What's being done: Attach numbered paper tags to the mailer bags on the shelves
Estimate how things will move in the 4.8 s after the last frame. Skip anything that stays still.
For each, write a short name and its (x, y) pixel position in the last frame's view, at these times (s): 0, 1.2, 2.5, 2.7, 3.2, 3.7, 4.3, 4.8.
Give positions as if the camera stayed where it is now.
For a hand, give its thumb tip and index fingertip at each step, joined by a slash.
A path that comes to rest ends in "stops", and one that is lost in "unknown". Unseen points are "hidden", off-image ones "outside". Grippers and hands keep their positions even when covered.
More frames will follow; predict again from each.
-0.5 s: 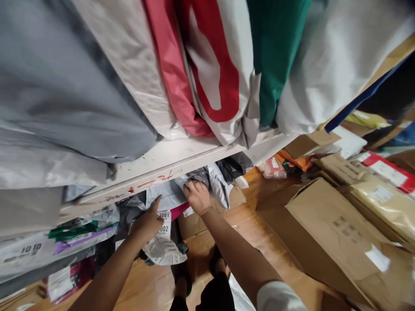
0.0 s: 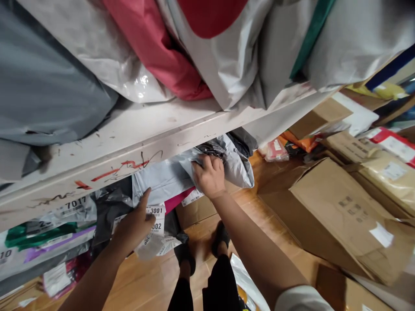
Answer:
strip of numbered paper tags: (156, 235) (159, 236) (136, 293) (135, 285) (125, 292) (133, 291) (139, 285) (168, 259)
paper tag 3001: (156, 211) (155, 212) (126, 268) (126, 269) (139, 211) (140, 197) (140, 201) (140, 201)
paper tag 3002: (156, 226) (162, 225) hidden hidden (123, 270) (133, 272) (149, 250) (172, 224)
shiny dark gray mailer bag: (207, 152) (196, 163) (172, 179) stops
left hand: (150, 214)/(147, 190) (152, 220)/(144, 197) (138, 255)/(150, 243) (132, 258)/(145, 250) (112, 275)/(121, 258) (120, 275)/(127, 257) (138, 251)/(147, 243) (166, 220)/(169, 228)
right hand: (194, 168)/(191, 163) (183, 185)/(178, 179) (140, 257)/(132, 251) (139, 250)/(132, 252) (145, 199)/(139, 196) (140, 213)/(137, 200) (144, 258)/(148, 250) (174, 223)/(171, 228)

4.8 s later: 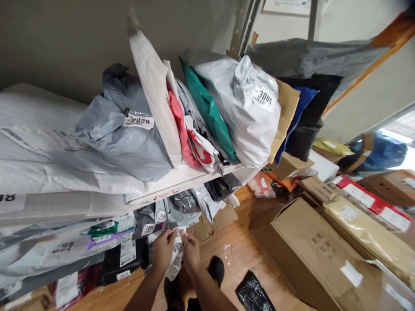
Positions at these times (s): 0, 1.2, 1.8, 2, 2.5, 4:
strip of numbered paper tags: (175, 257) (175, 255) (191, 239) (191, 239) (188, 236) (214, 242)
paper tag 3002: (179, 233) hidden hidden hidden hidden (177, 221)
paper tag 3003: hidden (175, 242) (192, 219) (190, 210) (190, 204) (184, 203)
left hand: (176, 229)/(177, 237) (170, 234)/(170, 238) (190, 214)/(188, 217) (189, 204)/(188, 212) (190, 203)/(188, 206) (208, 212)/(199, 213)

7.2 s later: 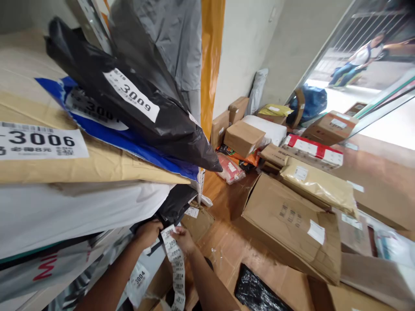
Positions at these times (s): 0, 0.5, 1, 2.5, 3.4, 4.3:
strip of numbered paper tags: (177, 266) (175, 264) hidden (175, 257) (174, 259) (174, 265)
paper tag 3006: (169, 234) (166, 227) (165, 226) (154, 239) hidden hidden
left hand: (158, 228)/(164, 231) (163, 223)/(161, 222) (161, 224)/(159, 221) (163, 216)/(160, 222) (162, 219)/(160, 224) (165, 221)/(161, 221)
right hand: (169, 233)/(170, 233) (164, 224)/(170, 231) unknown

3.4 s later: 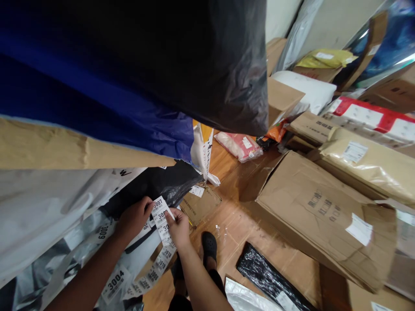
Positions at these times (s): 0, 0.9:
right hand: (165, 211)/(162, 212) (185, 218)/(190, 233)

